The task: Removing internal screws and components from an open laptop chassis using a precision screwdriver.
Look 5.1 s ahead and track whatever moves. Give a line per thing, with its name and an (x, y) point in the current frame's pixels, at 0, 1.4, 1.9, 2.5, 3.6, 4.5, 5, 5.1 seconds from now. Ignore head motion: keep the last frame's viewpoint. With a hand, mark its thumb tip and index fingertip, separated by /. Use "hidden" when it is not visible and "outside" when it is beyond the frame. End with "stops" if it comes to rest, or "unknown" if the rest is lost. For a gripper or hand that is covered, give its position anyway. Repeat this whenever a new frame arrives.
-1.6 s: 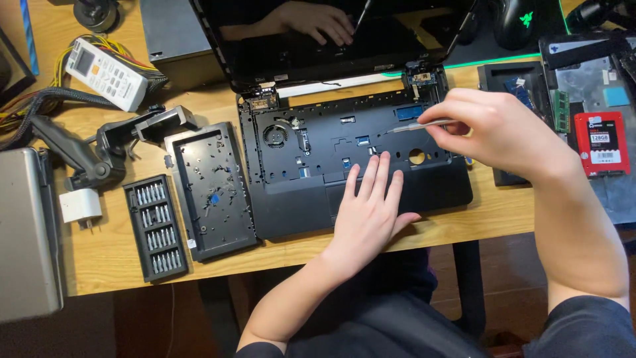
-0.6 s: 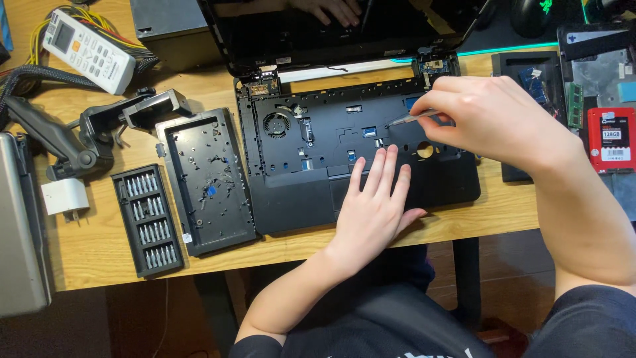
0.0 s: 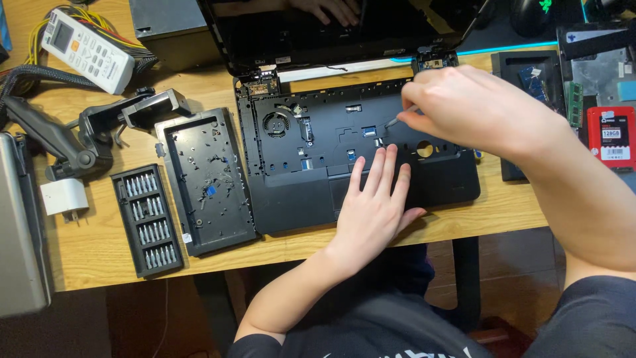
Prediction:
silver precision screwdriver: (403, 115) (397, 118) (398, 117) (400, 117) (399, 118) (400, 117) (395, 122) (402, 101)
right hand: (405, 121)/(415, 106) (400, 128)/(403, 113) (398, 130)/(396, 103) (401, 121)/(403, 112) (398, 126)/(399, 108) (400, 122)/(403, 110) (398, 122)/(406, 113) (413, 104)/(414, 93)

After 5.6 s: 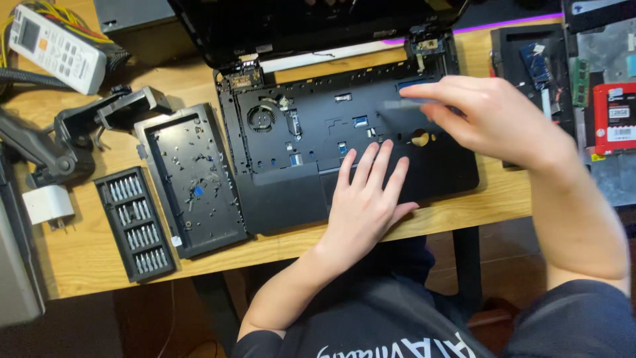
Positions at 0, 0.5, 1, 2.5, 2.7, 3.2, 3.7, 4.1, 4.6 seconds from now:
silver precision screwdriver: (412, 102) (412, 77) (439, 66) (423, 115) (428, 113) (466, 125) (337, 183) stops
left hand: (412, 207)/(402, 159) (414, 208)/(398, 158) (403, 207)/(393, 163) (350, 217)/(323, 173) (346, 219)/(323, 183) (346, 220)/(325, 185) (342, 218)/(316, 176) (327, 203)/(318, 174) (322, 202)/(324, 178)
right hand: (428, 111)/(409, 92) (423, 93)/(414, 73) (458, 87)/(436, 76) (415, 149)/(424, 151) (418, 147)/(426, 151) (456, 161)/(455, 156) (337, 194)/(336, 176) (337, 203)/(329, 174) (341, 202)/(333, 177)

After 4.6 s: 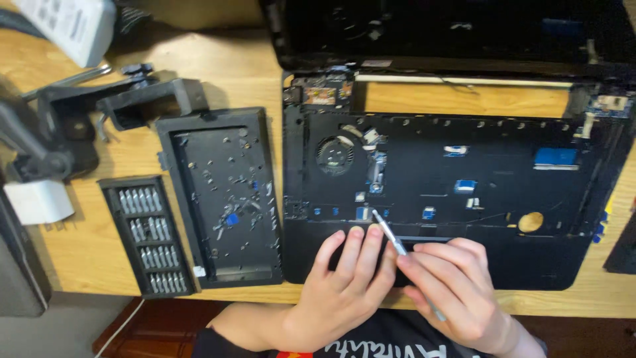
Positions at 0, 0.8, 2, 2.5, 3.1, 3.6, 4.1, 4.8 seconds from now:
silver precision screwdriver: (405, 259) (506, 224) (473, 292) (434, 278) (394, 258) (398, 261) (397, 252) (402, 248)
left hand: (380, 273)/(389, 245) (397, 283)/(372, 245) (400, 273)/(385, 238) (400, 275)/(385, 238) (390, 280)/(379, 243) (346, 301)/(342, 290) (232, 259)/(217, 255) (220, 260)/(205, 257)
right hand: (407, 282)/(407, 260) (494, 240)/(511, 226) (468, 290)/(485, 288) (427, 281)/(436, 277) (391, 263)/(390, 253) (395, 261)/(392, 256) (397, 252)/(390, 247) (407, 253)/(397, 246)

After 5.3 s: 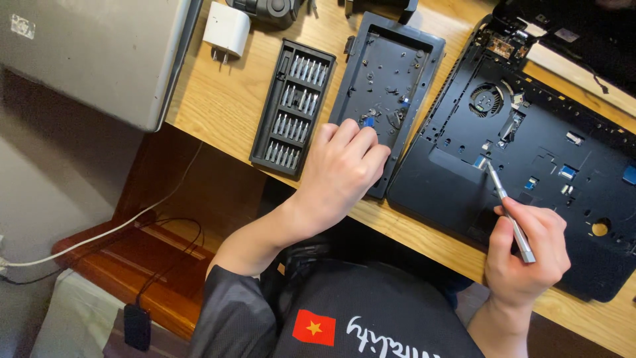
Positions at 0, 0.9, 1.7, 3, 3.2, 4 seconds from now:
silver precision screwdriver: (509, 210) (528, 279) (535, 279) (607, 243) (602, 211) (551, 178)
tiny screw: hidden hidden (483, 204) (551, 178) (547, 159) (500, 142)
left hand: (380, 159)/(381, 155) (454, 189)/(471, 199) (472, 199)/(496, 208) (489, 218)/(505, 194) (493, 218)/(507, 181) (486, 209)/(504, 177)
right hand: (506, 217)/(508, 205) (533, 296)/(533, 268) (534, 288)/(535, 268) (605, 242)/(613, 224) (596, 209)/(605, 195) (547, 182)/(548, 168)

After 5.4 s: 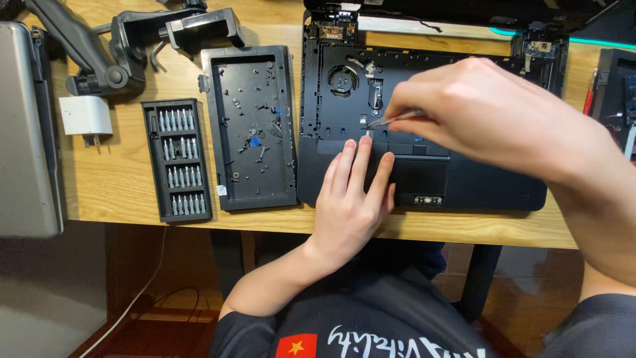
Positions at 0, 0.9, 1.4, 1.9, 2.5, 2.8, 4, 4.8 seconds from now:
silver precision screwdriver: (396, 118) (378, 122) (379, 126) hidden hidden hidden hidden (384, 119)
right hand: (398, 135)/(400, 115) (389, 134)/(397, 111) (379, 135)/(392, 108) (380, 130)/(403, 122) (402, 129)/(396, 113) (392, 129)/(394, 116) stops

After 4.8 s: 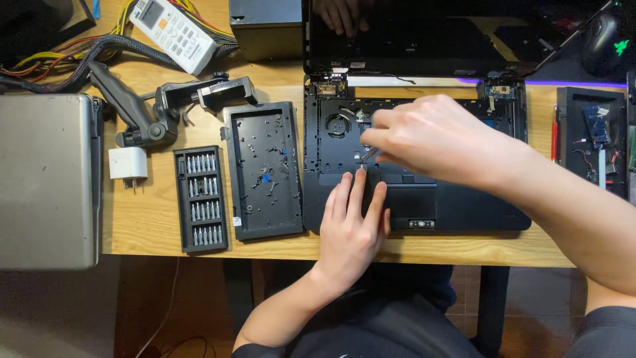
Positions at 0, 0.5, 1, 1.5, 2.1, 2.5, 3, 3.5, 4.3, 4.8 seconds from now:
silver precision screwdriver: (371, 153) (363, 158) (363, 158) (363, 158) (367, 149) (367, 152) (360, 155) (370, 153) (436, 152) (462, 199)
left hand: (383, 209)/(379, 183) (384, 208)/(380, 181) (382, 208)/(378, 183) (383, 208)/(377, 181) (382, 209)/(375, 181) (381, 209)/(375, 181) (381, 210)/(374, 181) (379, 210)/(368, 183) (378, 211)/(367, 183) (250, 216)/(246, 211)
right hand: (380, 160)/(386, 143) (368, 162)/(388, 147) (357, 161)/(387, 154) (368, 162)/(398, 148) (370, 162)/(397, 146) (373, 165)/(409, 150) (369, 163)/(397, 154) (378, 163)/(382, 150) (449, 162)/(445, 154) (472, 212)/(470, 203)

